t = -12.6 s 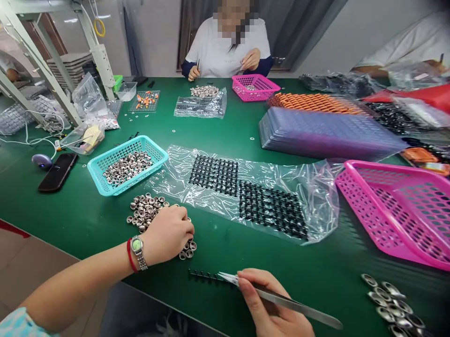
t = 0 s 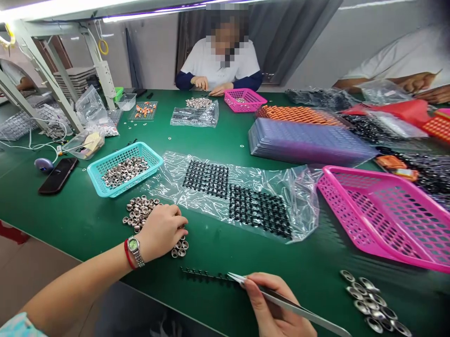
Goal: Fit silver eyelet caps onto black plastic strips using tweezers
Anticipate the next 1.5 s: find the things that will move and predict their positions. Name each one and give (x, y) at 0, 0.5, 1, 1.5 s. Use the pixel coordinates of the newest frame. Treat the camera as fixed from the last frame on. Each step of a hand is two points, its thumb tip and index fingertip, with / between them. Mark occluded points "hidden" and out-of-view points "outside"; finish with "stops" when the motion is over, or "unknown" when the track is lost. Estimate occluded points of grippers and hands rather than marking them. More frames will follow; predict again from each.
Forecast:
metal tweezers: (290, 305) (284, 297) (282, 296) (271, 296)
black plastic strip: (210, 275) (210, 275) (224, 275) (221, 275)
left hand: (187, 231)/(187, 230) (192, 252)/(206, 250) (202, 283)/(218, 289) (204, 286)/(219, 289)
right hand: (246, 281)/(243, 283) (248, 273)/(244, 283) (246, 273)/(244, 282) (235, 271)/(231, 277)

